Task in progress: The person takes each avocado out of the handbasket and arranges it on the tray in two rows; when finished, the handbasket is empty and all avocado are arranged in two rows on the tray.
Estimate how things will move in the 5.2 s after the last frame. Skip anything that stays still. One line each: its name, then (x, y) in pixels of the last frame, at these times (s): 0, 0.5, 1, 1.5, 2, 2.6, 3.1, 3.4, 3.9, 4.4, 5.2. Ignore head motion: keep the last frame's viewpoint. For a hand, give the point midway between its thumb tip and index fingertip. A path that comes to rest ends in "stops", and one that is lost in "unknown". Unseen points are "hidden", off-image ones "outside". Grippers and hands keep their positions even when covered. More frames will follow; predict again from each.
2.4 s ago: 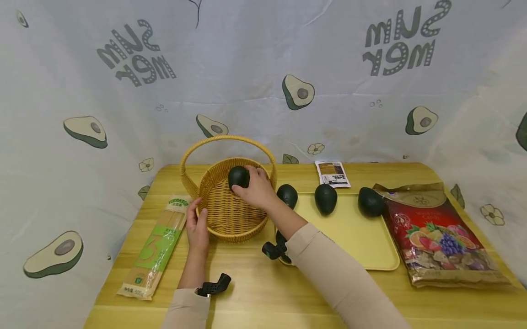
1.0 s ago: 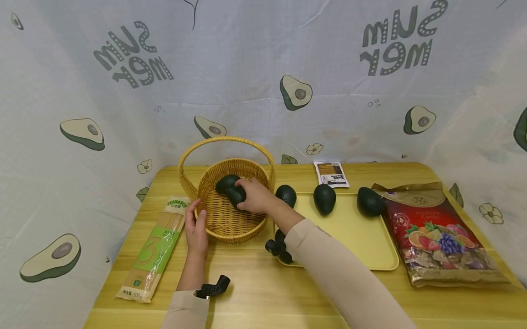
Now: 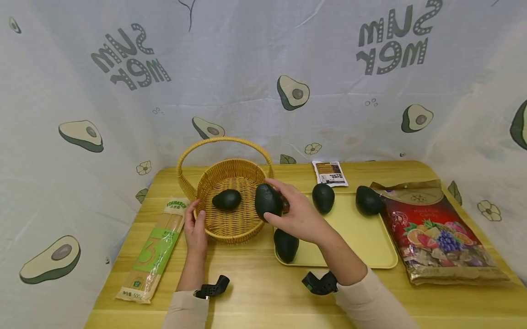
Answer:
dark green avocado: (268, 202) (302, 216) (327, 234) (329, 243) (334, 246) (335, 246) (335, 246) (338, 248) (330, 245) stops
right hand: (274, 198) (308, 215) (333, 228) (335, 238) (338, 240) (337, 237) (337, 235) (342, 235) (334, 236) stops

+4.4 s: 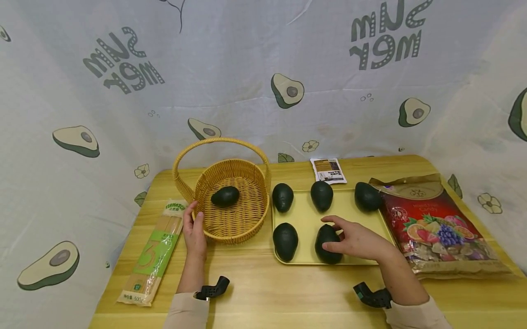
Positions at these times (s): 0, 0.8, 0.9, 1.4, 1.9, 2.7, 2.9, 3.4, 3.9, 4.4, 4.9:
right hand: (332, 235) (333, 231) (333, 229) (324, 225) (291, 235) (231, 196) (232, 185) (229, 191) (228, 199) (225, 191) (230, 189)

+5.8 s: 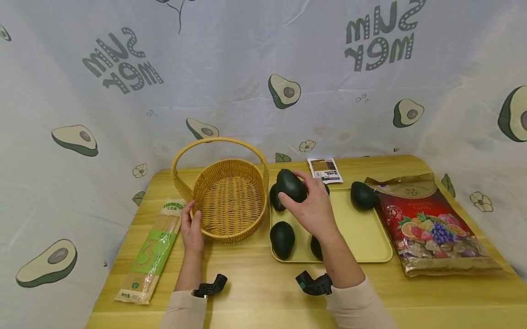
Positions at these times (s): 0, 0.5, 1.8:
dark green avocado: (291, 186) (323, 196) (370, 226)
right hand: (297, 184) (330, 192) (374, 222)

